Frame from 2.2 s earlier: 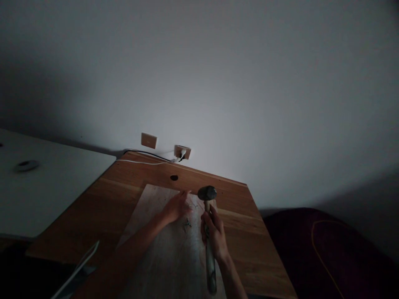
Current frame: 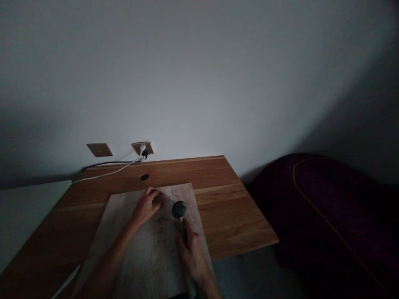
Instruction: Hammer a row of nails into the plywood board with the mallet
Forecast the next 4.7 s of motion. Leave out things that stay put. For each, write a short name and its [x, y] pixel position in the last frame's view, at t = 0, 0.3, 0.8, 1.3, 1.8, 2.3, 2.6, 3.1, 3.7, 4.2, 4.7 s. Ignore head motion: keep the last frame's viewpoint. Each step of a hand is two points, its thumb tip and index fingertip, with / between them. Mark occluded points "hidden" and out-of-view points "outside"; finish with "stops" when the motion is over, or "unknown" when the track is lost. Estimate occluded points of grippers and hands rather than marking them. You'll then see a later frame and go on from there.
small metal nail: hidden hidden hidden hidden hidden [157, 210] [155, 207] [153, 200] stops
left hand: [159, 199]/[162, 196] [162, 199]/[162, 200] [162, 199]/[162, 201] [156, 216]/[167, 211] [156, 223]/[167, 222] [153, 213]/[160, 211] [154, 207]/[156, 208] [152, 202]/[155, 201] [153, 202]/[156, 197] [152, 200]/[151, 197] [155, 203]/[153, 201]

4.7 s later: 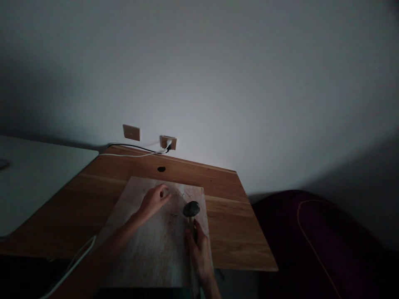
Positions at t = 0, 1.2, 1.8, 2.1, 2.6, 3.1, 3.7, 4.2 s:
mallet with black head and wooden handle: [191, 220] [175, 196] [177, 193] [179, 196] [174, 194] [182, 199] [183, 202] [187, 206]
left hand: [171, 195]/[168, 192] [168, 196]/[169, 187] [170, 195]/[170, 185] [169, 195]/[170, 192] [170, 197]/[170, 184] [167, 193]/[170, 191] [163, 196]/[169, 183] [156, 197]/[169, 189]
right hand: [188, 228]/[188, 221] [170, 202]/[171, 199] [173, 201]/[173, 195] [174, 200]/[175, 197] [170, 198]/[171, 196] [177, 203]/[178, 200] [179, 205]/[180, 208] [183, 210]/[184, 215]

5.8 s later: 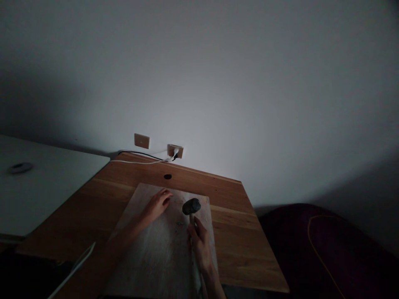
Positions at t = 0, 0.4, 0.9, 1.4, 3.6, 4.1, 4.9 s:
mallet with black head and wooden handle: hidden [185, 211] [177, 200] [183, 203] [179, 201] [176, 199] [177, 208]
left hand: [167, 200]/[174, 198] [168, 199]/[171, 199] [169, 202]/[172, 192] [166, 200]/[172, 189] stops

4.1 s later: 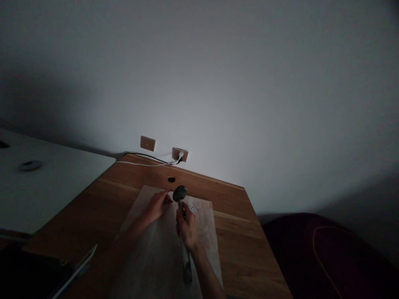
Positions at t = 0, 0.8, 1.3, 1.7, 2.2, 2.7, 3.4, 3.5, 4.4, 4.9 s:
mallet with black head and wooden handle: [180, 203] [183, 213] [182, 204] [177, 207] [179, 206] stops
right hand: [177, 207]/[176, 206] [180, 232]/[178, 233] [181, 230]/[177, 239] [178, 229]/[176, 237] [179, 227]/[176, 235] [179, 225]/[177, 236] [179, 227]/[176, 238] stops

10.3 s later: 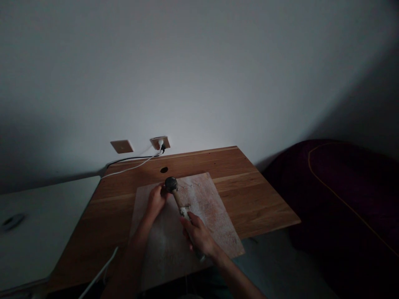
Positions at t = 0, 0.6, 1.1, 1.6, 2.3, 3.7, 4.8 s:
mallet with black head and wooden handle: [176, 196] [209, 205] [205, 206] [204, 205] [203, 205] [201, 206] [167, 196]
small metal nail: hidden hidden [197, 209] [161, 187] [164, 192] [163, 191] [160, 192]
left hand: [168, 193]/[168, 186] [183, 209]/[194, 206] [188, 211]/[194, 212] [162, 188]/[164, 185] [163, 192]/[166, 193] [166, 192]/[164, 192] [164, 194]/[162, 185]
right hand: [179, 216]/[183, 224] [206, 228]/[211, 237] [206, 231]/[207, 238] unknown

